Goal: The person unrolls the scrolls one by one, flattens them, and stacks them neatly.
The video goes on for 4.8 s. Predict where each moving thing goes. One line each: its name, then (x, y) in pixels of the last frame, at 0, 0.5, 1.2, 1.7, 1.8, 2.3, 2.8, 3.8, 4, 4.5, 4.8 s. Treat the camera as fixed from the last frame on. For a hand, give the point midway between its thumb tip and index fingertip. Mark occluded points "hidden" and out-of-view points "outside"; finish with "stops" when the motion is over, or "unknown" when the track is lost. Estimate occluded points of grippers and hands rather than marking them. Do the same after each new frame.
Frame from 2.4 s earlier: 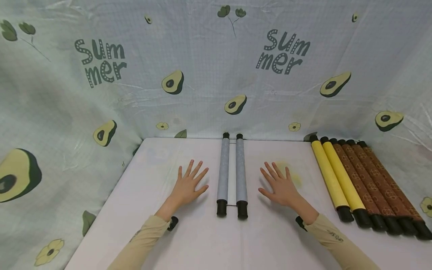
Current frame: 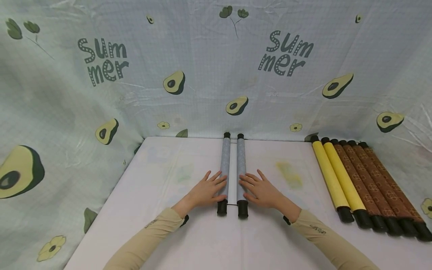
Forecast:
left hand: (224, 188) (224, 192) (222, 193) (219, 191) (217, 190) (215, 192) (214, 193) (207, 192) (207, 193) (204, 194) (202, 194)
right hand: (238, 188) (239, 188) (242, 191) (245, 190) (246, 190) (247, 192) (249, 193) (253, 193) (253, 194) (254, 197) (256, 197)

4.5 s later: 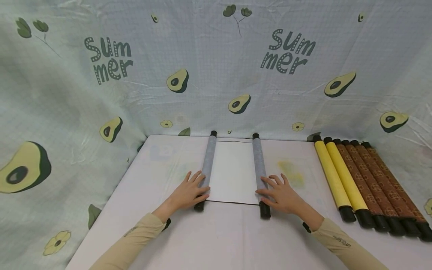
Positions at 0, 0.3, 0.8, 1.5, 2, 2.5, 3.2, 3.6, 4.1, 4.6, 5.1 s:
left hand: (206, 192) (205, 192) (201, 191) (197, 194) (194, 193) (191, 191) (186, 193) (183, 193) unknown
right hand: (256, 196) (258, 196) (261, 194) (265, 195) (269, 197) (271, 197) (274, 201) (276, 202) (279, 202) (280, 204) (285, 204)

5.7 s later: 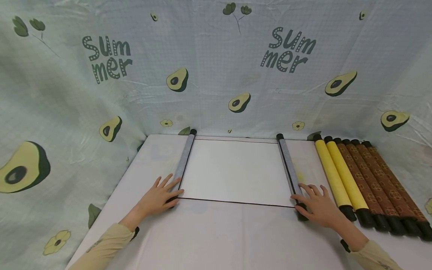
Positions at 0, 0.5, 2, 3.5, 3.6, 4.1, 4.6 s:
left hand: (178, 195) (175, 196) (167, 199) (167, 199) (167, 199) (167, 197) (177, 197)
right hand: (290, 202) (292, 203) (300, 211) (306, 203) (307, 202) (313, 197) (321, 189)

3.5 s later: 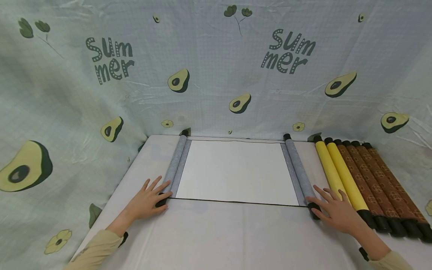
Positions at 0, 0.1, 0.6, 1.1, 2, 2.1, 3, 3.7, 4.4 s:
left hand: (167, 199) (168, 199) (167, 197) (177, 197) (195, 206) (195, 206) (200, 209) unknown
right hand: (306, 204) (307, 202) (313, 198) (321, 190) (330, 190) (331, 191) (334, 191) (334, 192) (331, 193)

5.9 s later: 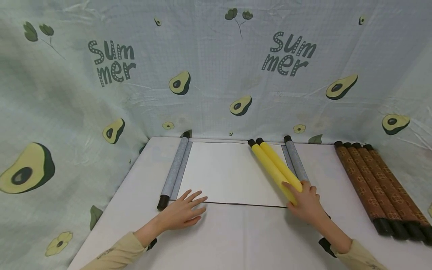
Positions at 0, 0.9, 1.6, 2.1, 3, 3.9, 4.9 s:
yellow scroll with black ends: (281, 175) (254, 177) (245, 180) stops
left hand: (200, 213) (202, 214) (209, 213) (213, 209) (223, 172) (223, 168) (229, 168)
right hand: (284, 192) (257, 194) (243, 200) (241, 202) (253, 172) (250, 163) (247, 170)

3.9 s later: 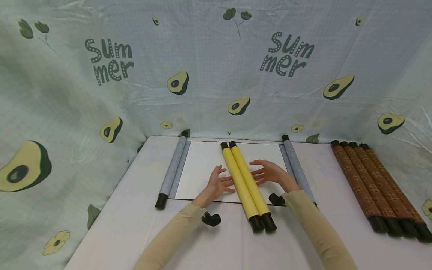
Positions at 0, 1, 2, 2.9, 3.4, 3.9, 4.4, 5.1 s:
left hand: (222, 168) (228, 168) (232, 170) (231, 173) (229, 172) (228, 168) (229, 165) (227, 170)
right hand: (249, 163) (246, 170) (242, 168) (244, 172) (250, 169) (250, 167) (251, 169) (256, 169)

